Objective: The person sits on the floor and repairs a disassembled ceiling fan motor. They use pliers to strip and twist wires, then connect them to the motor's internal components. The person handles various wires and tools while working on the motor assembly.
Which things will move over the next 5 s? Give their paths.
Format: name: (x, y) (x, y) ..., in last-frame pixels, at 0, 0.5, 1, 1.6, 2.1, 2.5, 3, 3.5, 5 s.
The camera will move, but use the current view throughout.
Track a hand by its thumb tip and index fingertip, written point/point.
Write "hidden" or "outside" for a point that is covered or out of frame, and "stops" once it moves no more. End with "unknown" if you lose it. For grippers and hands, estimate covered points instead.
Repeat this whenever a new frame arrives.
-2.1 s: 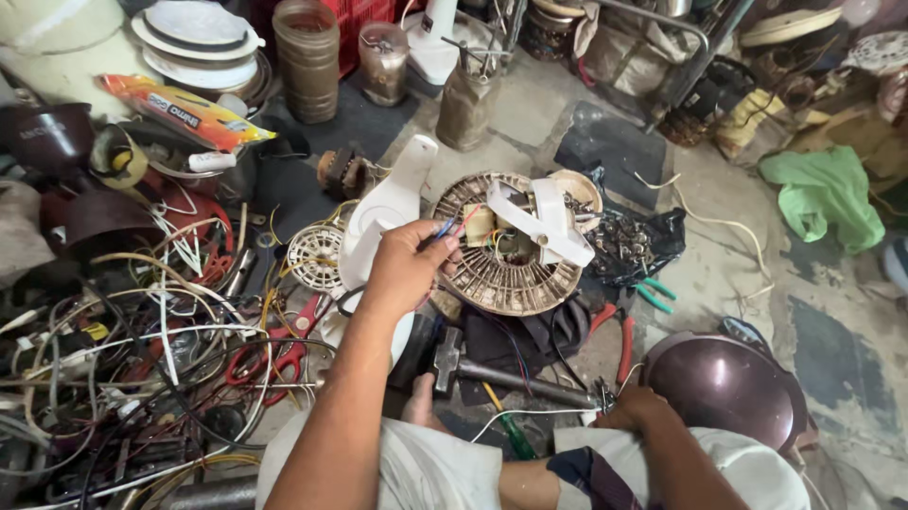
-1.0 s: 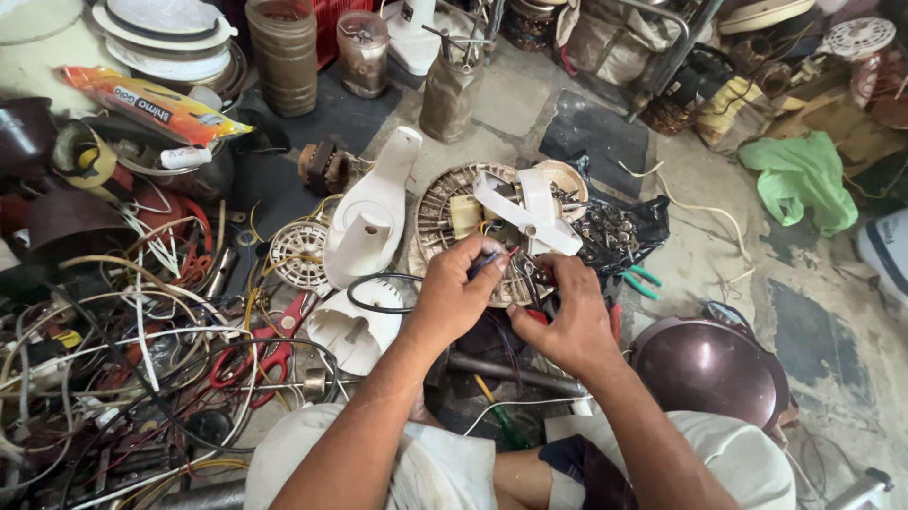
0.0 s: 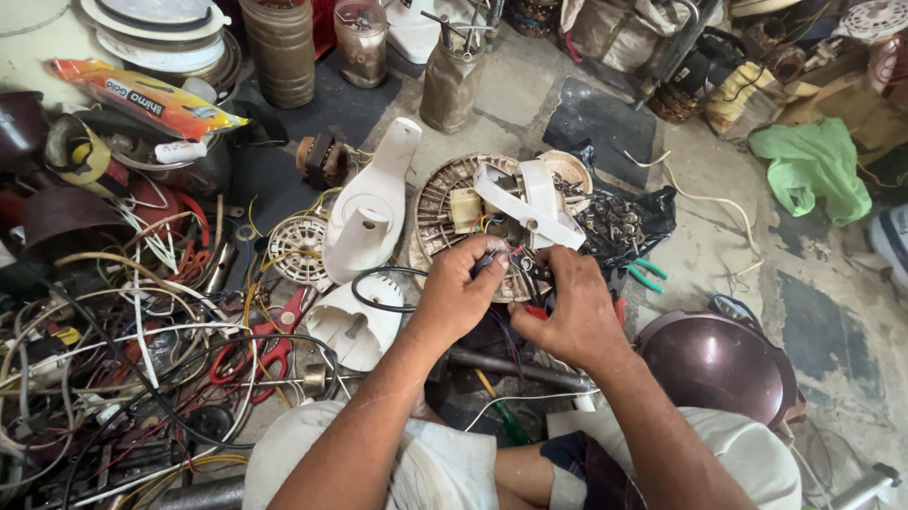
black power cord with blue and red leads: (482, 262) (484, 263) (485, 264) (482, 276) (444, 249) (401, 234) (409, 227) (417, 237) (415, 227)
red-handled wire stripper: (533, 289) (538, 289) (539, 290) (529, 294) (651, 388) (553, 377) (552, 388) (557, 391) (553, 380)
left hand: (505, 260)/(509, 253) (507, 261)/(509, 254) (508, 264)/(509, 257) (505, 272)/(499, 269) (468, 245)/(476, 238) (427, 227)/(415, 210) (416, 229)/(412, 210) (422, 245)/(425, 235) (422, 231)/(425, 215)
right hand: (518, 309)/(542, 263) (524, 301)/(549, 273) (527, 306)/(547, 271) (517, 322)/(515, 304) (648, 344)/(652, 337) (550, 399)/(552, 357) (535, 404)/(544, 354) (543, 383)/(549, 356) (551, 433)/(570, 357)

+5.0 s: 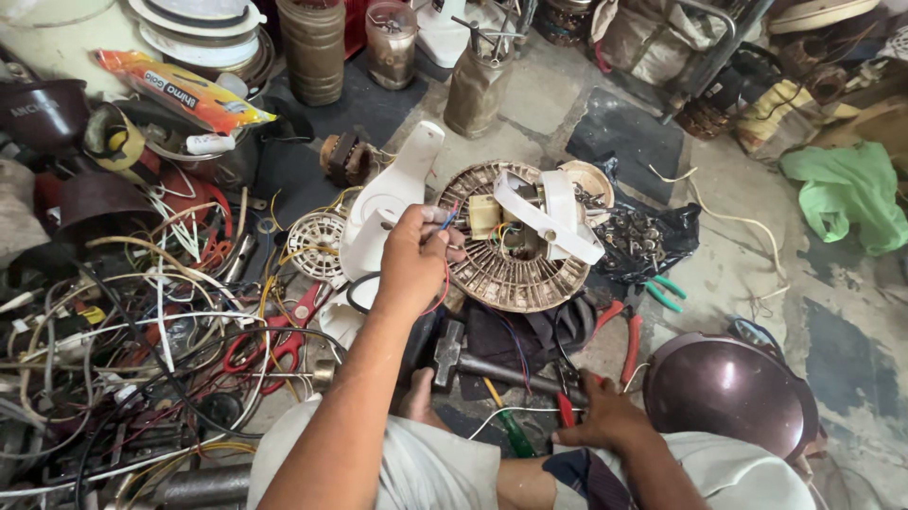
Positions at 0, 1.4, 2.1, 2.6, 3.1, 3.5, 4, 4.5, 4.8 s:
black power cord with blue and red leads: (438, 227) (462, 233) (468, 245) (468, 249) (467, 252) (481, 253) (431, 225) (446, 220) (449, 227)
red-handled wire stripper: (566, 391) (547, 315) (512, 291) (513, 293) (518, 294) (555, 300) (584, 381) (561, 358) (509, 277)
left hand: (446, 231)/(449, 215) (482, 238)/(486, 235) (490, 251)/(492, 245) (488, 251)/(493, 249) (490, 254)/(495, 252) (483, 248)/(488, 240) (442, 234)/(444, 214) (457, 227)/(460, 210) (464, 229)/(468, 219)
right hand: (560, 445)/(585, 370) (529, 323)/(569, 264) (502, 309)/(535, 242) (506, 312)/(530, 255) (512, 316)/(536, 266) (551, 308)/(574, 279) (577, 393)/(601, 354) (541, 368)/(569, 321) (492, 297)/(530, 239)

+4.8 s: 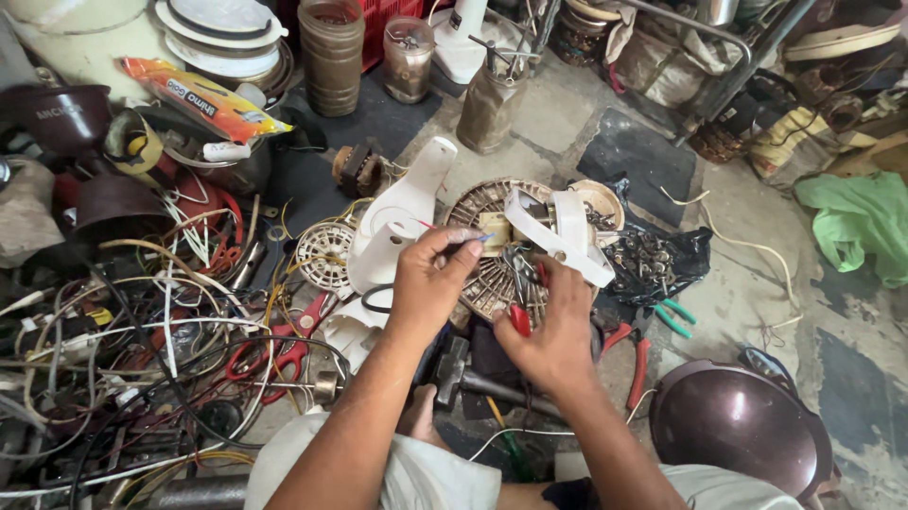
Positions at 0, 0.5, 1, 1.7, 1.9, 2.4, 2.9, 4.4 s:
black power cord with blue and red leads: (461, 245) (463, 257) (473, 259) (381, 239) (424, 229) (458, 244) (497, 254) (454, 231)
red-handled wire stripper: (521, 297) (510, 296) (519, 297) (700, 352) (651, 402) (553, 434) stops
left hand: (477, 248)/(481, 238) (487, 258)/(489, 252) (493, 263)/(494, 259) (426, 223)/(428, 219) (446, 218)/(443, 218) (481, 235)/(480, 233) (508, 253)/(504, 248) (467, 231)/(471, 231)
right hand: (502, 316)/(542, 260) (499, 314)/(533, 254) (504, 316)/(538, 274) (733, 327)/(718, 328) (631, 404)/(660, 393) (530, 277)/(535, 255) (541, 281)/(543, 280) (536, 298)/(539, 290)

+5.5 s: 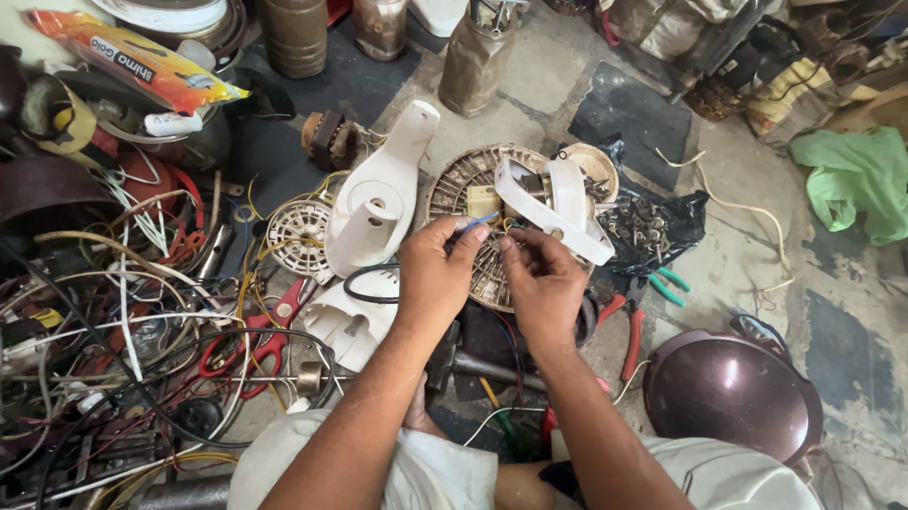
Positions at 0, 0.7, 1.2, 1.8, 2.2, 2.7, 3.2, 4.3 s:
black power cord with blue and red leads: (463, 229) (445, 229) (445, 227) (470, 254) (477, 254) (481, 262) stops
thin motor lead wire: (506, 234) (519, 248) (524, 282) (509, 263) stops
left hand: (483, 228)/(477, 225) (472, 222)/(467, 220) (470, 224)/(471, 232) (489, 259)/(478, 255) (493, 260)/(483, 260) (502, 266)/(498, 266) (510, 261)/(510, 264) (503, 266)/(502, 270)
right hand: (504, 244)/(512, 235) (530, 257)/(529, 253) (538, 309)/(538, 304) (514, 276)/(508, 278) (517, 277)/(511, 280) (522, 277)/(512, 281) (518, 284)/(533, 269) (523, 277)/(523, 274)

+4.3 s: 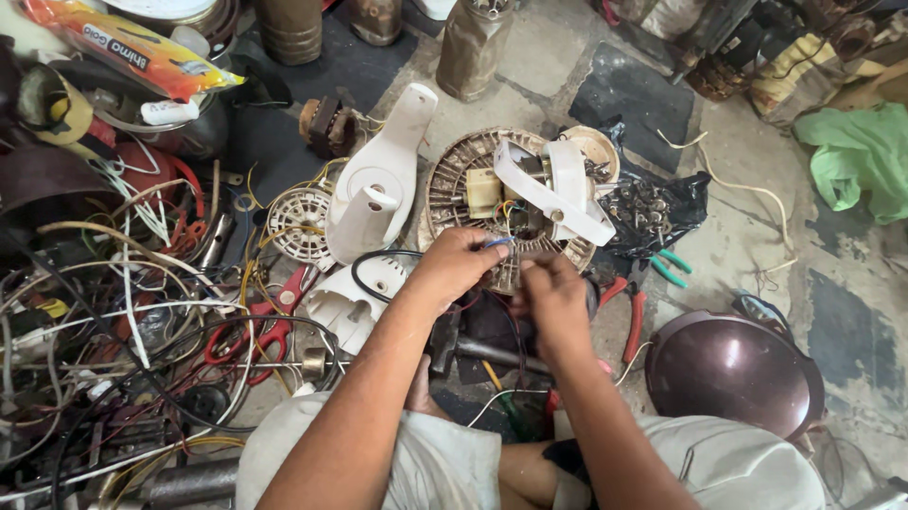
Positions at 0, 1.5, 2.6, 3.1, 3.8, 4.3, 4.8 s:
black power cord with blue and red leads: (487, 245) (480, 248) (478, 249) (472, 235) (475, 230) (480, 252) (480, 248)
thin motor lead wire: (512, 249) (507, 248) (504, 247) (509, 231) (517, 235) (515, 242) (513, 246)
left hand: (503, 252)/(502, 255) (502, 254)/(505, 251) (497, 252)/(495, 252) (475, 240)/(477, 228) (479, 233)/(484, 237) (493, 262)/(487, 256) (492, 256)/(485, 248)
right hand: (523, 261)/(523, 259) (519, 264)/(513, 268) (513, 265)/(508, 268) (516, 244)/(528, 238) (529, 252)/(532, 255) (521, 264)/(526, 262) (516, 267)/(515, 264)

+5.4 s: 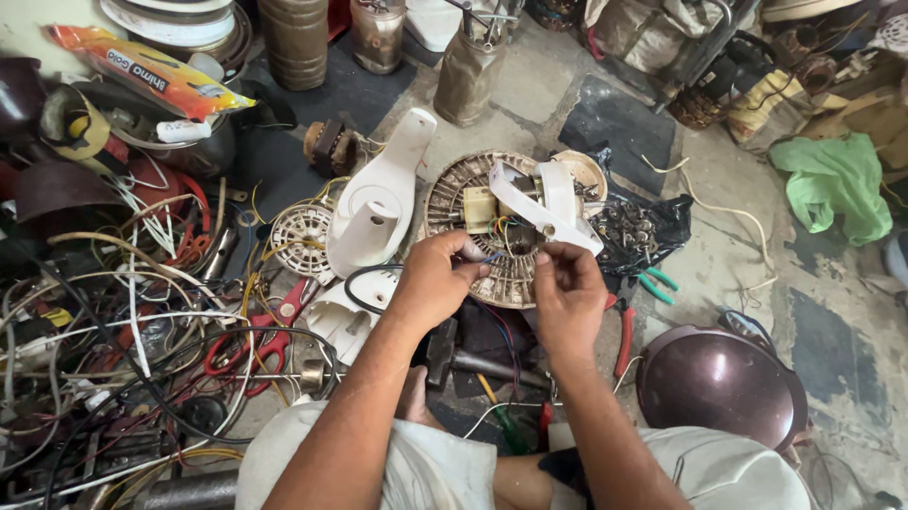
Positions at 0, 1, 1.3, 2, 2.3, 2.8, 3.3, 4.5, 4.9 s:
black power cord with blue and red leads: (472, 261) (479, 258) (461, 232) (469, 236) (456, 228) (451, 229) (450, 229) (456, 237) (459, 246)
thin motor lead wire: (522, 251) (501, 242) (501, 240) (511, 248) (514, 249) (497, 247) (490, 235) (491, 240) (494, 245)
left hand: (484, 269)/(478, 262) (460, 270)/(475, 247) (462, 245)/(456, 230) (471, 244)/(456, 203) (458, 235)/(438, 181) (453, 243)/(416, 185) (449, 237)/(429, 195) (469, 233)/(479, 241) (479, 242)/(481, 251)
right hand: (540, 257)/(545, 250) (499, 253)/(508, 243) (491, 249)/(507, 240) (525, 250)/(526, 252) (529, 247)/(533, 241) (495, 265)/(498, 259) (485, 245)/(489, 236) (496, 248)/(503, 243) (499, 252)/(503, 254)

